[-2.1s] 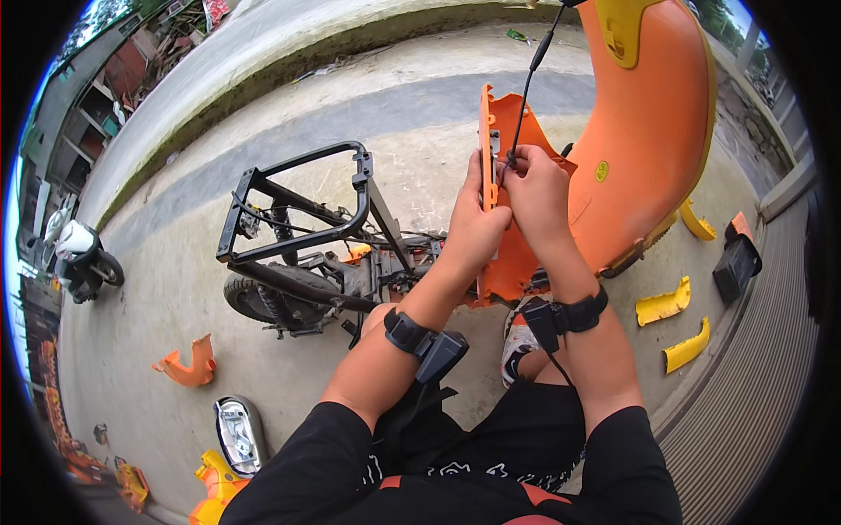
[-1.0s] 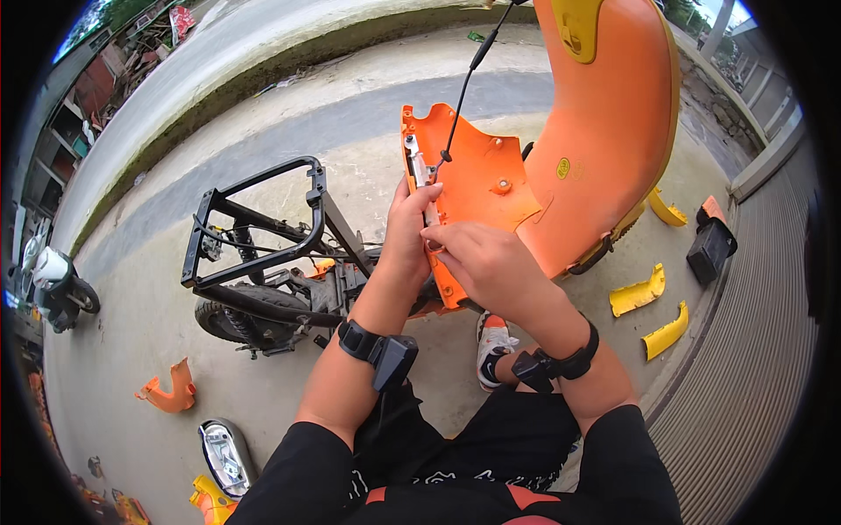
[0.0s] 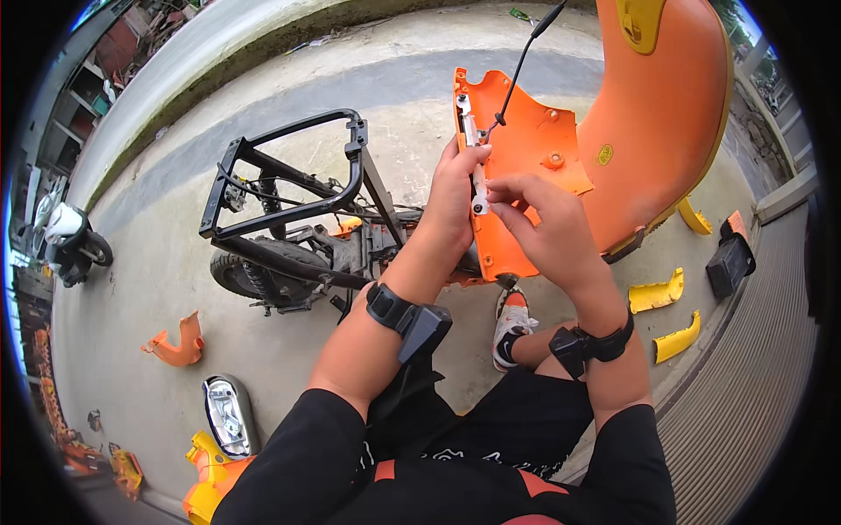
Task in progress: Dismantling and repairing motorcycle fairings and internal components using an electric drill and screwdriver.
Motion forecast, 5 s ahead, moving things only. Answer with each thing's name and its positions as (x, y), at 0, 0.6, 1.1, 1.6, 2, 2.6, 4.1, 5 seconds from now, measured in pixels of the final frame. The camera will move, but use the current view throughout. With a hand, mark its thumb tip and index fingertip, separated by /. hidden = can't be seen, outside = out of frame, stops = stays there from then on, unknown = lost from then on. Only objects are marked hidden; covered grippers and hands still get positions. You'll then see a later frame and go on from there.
orange fairing panel with metal latch: (515, 168) (518, 159) (545, 192) (543, 183) (544, 192) (561, 183) (491, 133) (483, 126)
blue cordless drill: hidden hidden hidden (457, 234) (457, 234) (457, 234) (468, 231) (587, 218)
left hand: (482, 143)/(489, 137) (489, 159)/(488, 137) (526, 200)/(513, 136) (523, 198)/(509, 127) (527, 201)/(514, 131) (553, 195)/(523, 133) (462, 134)/(476, 117) (442, 114)/(456, 97)
right hand: (500, 206)/(497, 186) (510, 184)/(509, 162) (545, 130)/(551, 106) (543, 120)/(548, 109) (546, 124)/(549, 110) (566, 110)/(571, 96) (460, 274)/(475, 233) (574, 210)/(571, 214)

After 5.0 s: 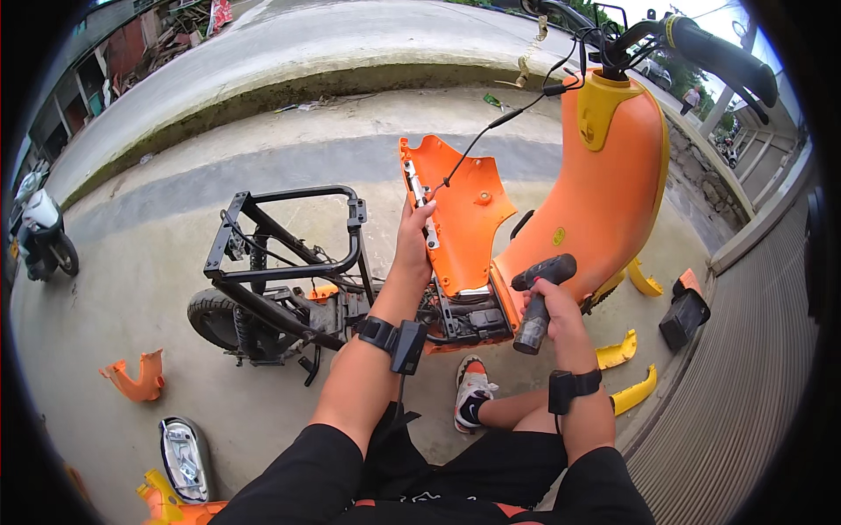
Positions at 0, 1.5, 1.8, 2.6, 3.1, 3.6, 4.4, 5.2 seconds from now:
orange fairing panel with metal latch: (460, 214) (458, 212) (456, 214) (449, 212) (449, 212) (457, 221) (466, 236) (467, 239)
blue cordless drill: (540, 289) (513, 278) (515, 283) (512, 284) (511, 286) (519, 283) (537, 245) (533, 248)
left hand: (429, 203)/(439, 188) (443, 223)/(420, 185) (442, 226)/(419, 188) (438, 226)/(413, 184) (437, 228)/(412, 186) (438, 229)/(424, 188) (447, 239)/(443, 197) (450, 249)/(451, 202)
right hand: (530, 284)/(527, 287) (516, 298)/(503, 277) (508, 309)/(499, 291) (501, 312)/(497, 301) (498, 314)/(494, 305) (503, 306)/(494, 291) (521, 254)/(511, 241) (517, 256)/(510, 245)

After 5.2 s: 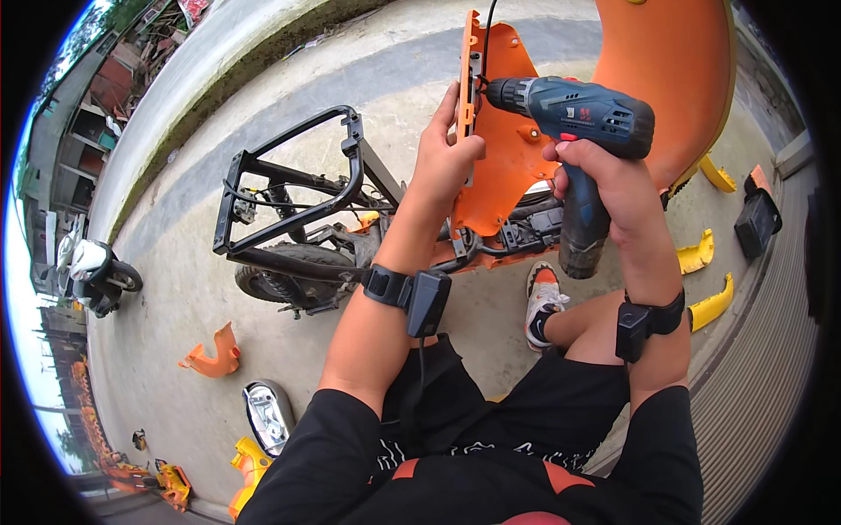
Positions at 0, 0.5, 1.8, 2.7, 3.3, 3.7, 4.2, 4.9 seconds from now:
orange fairing panel with metal latch: (498, 131) (498, 136) (503, 150) (500, 159) stops
blue cordless drill: (582, 131) (583, 138) (591, 141) (589, 146) stops
left hand: (477, 147)/(468, 89) (474, 151)/(462, 88) (475, 158)/(483, 103) (476, 157)/(478, 97) (476, 156)/(482, 95) (477, 158)/(481, 102) (479, 158)/(481, 97) (477, 161)/(485, 107)
right hand: (565, 144)/(553, 131) (564, 155)/(554, 140) (576, 166)/(567, 157) (571, 171)/(568, 162) (569, 172)/(565, 160) (570, 173)/(567, 159) (573, 178)/(569, 154) (576, 186)/(574, 162)

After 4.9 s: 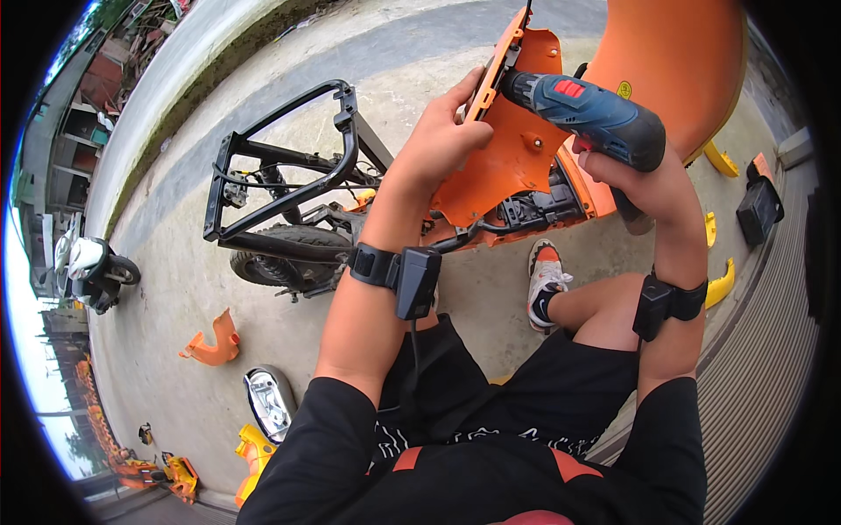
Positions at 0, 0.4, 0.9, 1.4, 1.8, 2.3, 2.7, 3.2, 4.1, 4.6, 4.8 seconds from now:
orange fairing panel with metal latch: (507, 131) (509, 133) (509, 133) (510, 135) (509, 134) (510, 134) (507, 132) (507, 127) (496, 106) stops
blue cordless drill: (598, 125) (604, 126) (597, 130) (596, 132) (592, 131) (585, 139) (592, 127) (592, 124) (625, 102) stops
left hand: (479, 134)/(486, 78) (479, 132)/(488, 75) (482, 135)/(492, 77) (485, 131)/(493, 70) (484, 130)/(493, 70) (484, 133)/(491, 77) (487, 130)/(494, 72) (484, 125)/(484, 71) (471, 115)/(454, 55) (479, 120)/(462, 62) (478, 124)/(461, 68)
right hand: (586, 162)/(583, 136) (591, 156)/(587, 129) (589, 165)/(587, 140) (590, 170)/(585, 137) (588, 168)/(588, 143) (583, 170)/(578, 133) (588, 169)/(583, 141) (586, 162)/(581, 135) (613, 120)/(593, 88) stops

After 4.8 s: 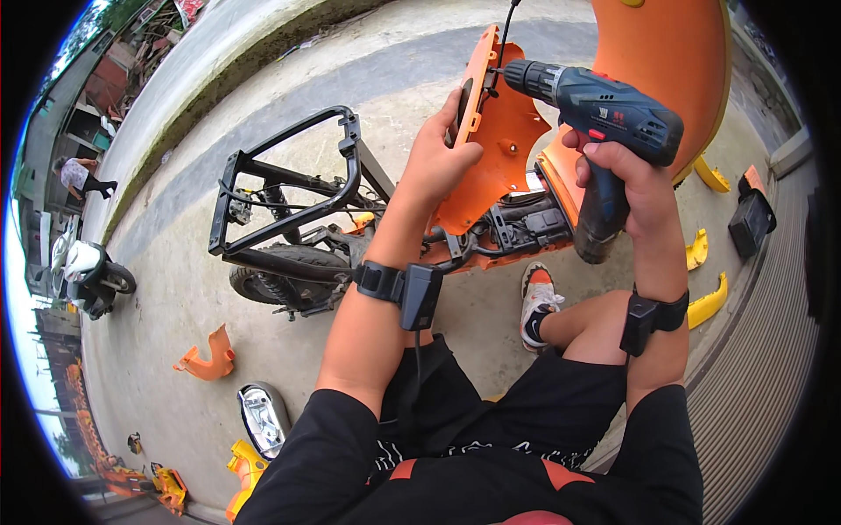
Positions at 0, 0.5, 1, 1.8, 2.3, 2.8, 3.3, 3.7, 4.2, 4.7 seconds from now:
right hand: (594, 146)/(579, 116) (595, 152)/(580, 123) (595, 151)/(583, 127) (596, 152)/(584, 130) (597, 156)/(584, 132) (598, 156)/(585, 133) (597, 157)/(585, 134) (596, 158)/(583, 132) (591, 156)/(576, 131) (594, 158)/(586, 146)

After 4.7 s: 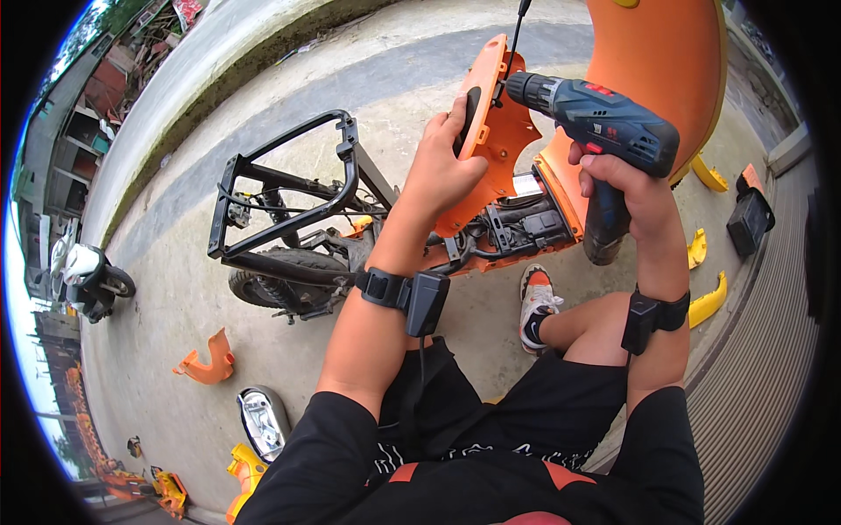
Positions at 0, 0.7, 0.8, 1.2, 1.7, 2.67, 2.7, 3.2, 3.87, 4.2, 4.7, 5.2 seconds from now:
right hand: (590, 159)/(582, 147) (590, 159)/(584, 148) (591, 159)/(583, 147) (590, 162)/(578, 143) (592, 161)/(585, 151) (592, 161)/(587, 152) (592, 161)/(586, 150) (593, 161)/(585, 148) (571, 162)/(561, 142) (581, 162)/(572, 143) stops

